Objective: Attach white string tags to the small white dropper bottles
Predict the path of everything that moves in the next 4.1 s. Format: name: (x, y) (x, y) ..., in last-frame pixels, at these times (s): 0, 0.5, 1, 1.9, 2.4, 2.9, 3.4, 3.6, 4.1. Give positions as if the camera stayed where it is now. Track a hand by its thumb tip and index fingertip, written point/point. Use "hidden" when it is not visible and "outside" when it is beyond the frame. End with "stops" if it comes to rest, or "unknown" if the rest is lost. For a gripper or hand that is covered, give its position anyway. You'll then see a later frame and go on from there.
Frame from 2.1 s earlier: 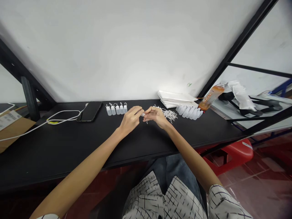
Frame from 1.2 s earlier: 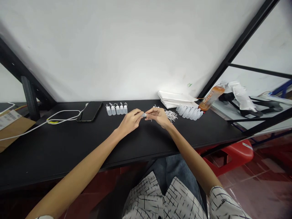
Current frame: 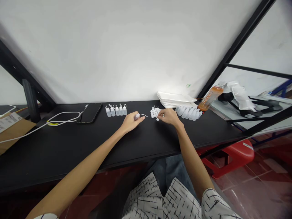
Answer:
small white dropper bottle: (136, 117) (135, 118) (138, 120) (140, 122) (140, 120) (141, 119) (141, 118) (142, 120) (142, 121)
white dropper cap: (158, 119) (152, 119) (145, 116) (142, 121) (144, 119) stops
left hand: (144, 117)/(136, 120) (143, 117)/(134, 122) (142, 121)/(142, 125) (140, 123)/(144, 117) (143, 121)/(146, 119) (144, 119)/(146, 116) (143, 119)/(145, 118) stops
right hand: (158, 117)/(158, 118) (153, 120)/(151, 120) (145, 117)/(144, 115) (141, 118)/(147, 126) (142, 116)/(144, 118) (144, 114)/(148, 121) (145, 114)/(147, 119) (144, 114)/(149, 122) (144, 115)/(149, 123)

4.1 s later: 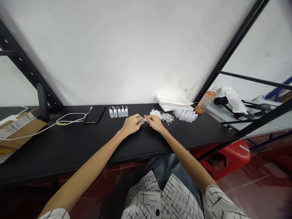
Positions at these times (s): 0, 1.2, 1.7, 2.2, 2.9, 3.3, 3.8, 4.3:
small white dropper bottle: (142, 121) (142, 121) (141, 121) (143, 123) (139, 122) (139, 126) (137, 125) (141, 118)
left hand: (143, 122)/(143, 120) (144, 122)/(145, 121) (145, 123)/(145, 121) (145, 124)/(145, 123) (141, 125)/(139, 123) (141, 127)/(140, 127) (139, 127)/(139, 124) (144, 120)/(144, 120)
right hand: (144, 115)/(149, 123) (146, 117)/(149, 123) (146, 117)/(148, 123) (145, 117)/(151, 126) (143, 119)/(144, 124) (142, 121)/(145, 127) (141, 122)/(143, 125) unknown

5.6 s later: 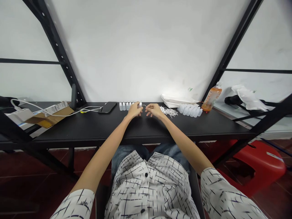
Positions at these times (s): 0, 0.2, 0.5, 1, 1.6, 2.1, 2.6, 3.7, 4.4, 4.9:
small white dropper bottle: (139, 106) (140, 107) (141, 106) (141, 106) (142, 107) (142, 109) (142, 109) (143, 110) (140, 112) (140, 109)
white dropper cap: (141, 104) (142, 106) (142, 104) (143, 105) (144, 106) (144, 107) (144, 108) (145, 110) (143, 112) (142, 108)
left hand: (143, 109)/(142, 107) (143, 109)/(143, 109) (146, 105)/(144, 109) (144, 103)/(144, 109) (143, 104)/(145, 109) (144, 104)/(144, 110) (145, 105)/(144, 110) (146, 107)/(145, 114) (143, 103)/(143, 114) (142, 100)/(142, 111)
right hand: (145, 108)/(146, 109) (146, 106)/(148, 106) (149, 103)/(149, 103) (147, 103)/(148, 105) (147, 103)/(149, 103) (146, 105)/(147, 104) (146, 105)/(146, 105) (145, 110)/(146, 109) (144, 112)/(144, 111) (143, 107)/(143, 106)

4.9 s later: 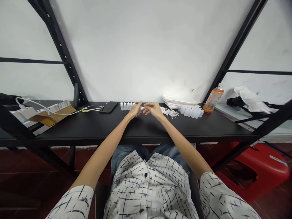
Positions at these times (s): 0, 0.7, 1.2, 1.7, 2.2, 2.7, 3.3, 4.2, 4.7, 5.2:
small white dropper bottle: (141, 109) (140, 109) (140, 101) (138, 106) stops
white string tag: hidden hidden (145, 97) (142, 99) (140, 100) (137, 101) stops
white dropper cap: (142, 108) (142, 108) (144, 99) (139, 103) stops
left hand: (143, 100)/(143, 111) (142, 99)/(142, 111) (134, 95)/(137, 106) (113, 101)/(114, 103) (116, 107)/(115, 101) (112, 107)/(110, 100) (124, 105)/(126, 107) (145, 113)/(145, 116) stops
right hand: (144, 107)/(144, 107) (143, 105)/(144, 107) (147, 96)/(146, 97) (141, 101)/(139, 101) (140, 101)/(138, 102) (140, 101)/(138, 99) (149, 101)/(147, 99) (191, 98)/(190, 97) (183, 103)/(185, 104) (183, 104)/(182, 106)

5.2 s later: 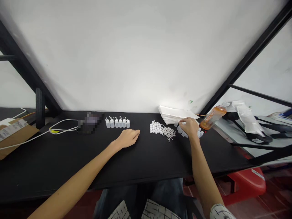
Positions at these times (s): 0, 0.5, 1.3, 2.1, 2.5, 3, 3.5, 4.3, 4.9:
small white dropper bottle: hidden hidden hidden (171, 122) (147, 126) (138, 131) (139, 132) (139, 133) (139, 136)
left hand: (137, 134)/(136, 138) (137, 136)/(136, 139) (137, 136)/(137, 139) (137, 136)/(138, 139) (141, 131)/(141, 124) (141, 132)/(143, 128) (140, 133)/(142, 131) (140, 134)/(141, 132) (140, 136)/(140, 136)
right hand: (181, 121)/(180, 122) (179, 121)/(179, 120) (175, 121)/(175, 121) (169, 119)/(170, 119) (147, 123)/(149, 123) (140, 128)/(140, 130) (141, 127)/(141, 130) (143, 125)/(144, 128) (169, 122)/(167, 122)

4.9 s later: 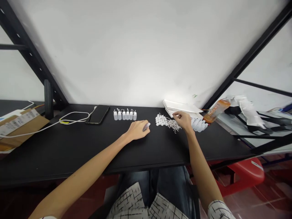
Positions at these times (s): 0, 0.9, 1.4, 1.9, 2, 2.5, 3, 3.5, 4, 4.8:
white string tag: hidden (170, 121) (171, 119) (155, 124) (155, 125) (154, 124) (154, 128) (153, 129) (152, 130) (155, 125)
left hand: (147, 127)/(147, 127) (148, 129)/(148, 129) (148, 129)/(148, 129) (149, 128)/(149, 128) (149, 128)/(149, 128) (150, 128)/(149, 128) (150, 123)/(151, 121) (149, 120)/(148, 122) (148, 122)/(150, 122) (151, 124)/(151, 124)
right hand: (174, 114)/(173, 114) (173, 122)/(172, 123) (173, 119)/(173, 121) (157, 123)/(158, 124) (154, 125)/(155, 126) (153, 125)/(153, 125) (153, 125)/(150, 123) (151, 128)/(149, 126) (150, 127)/(148, 126) (153, 123)/(152, 122)

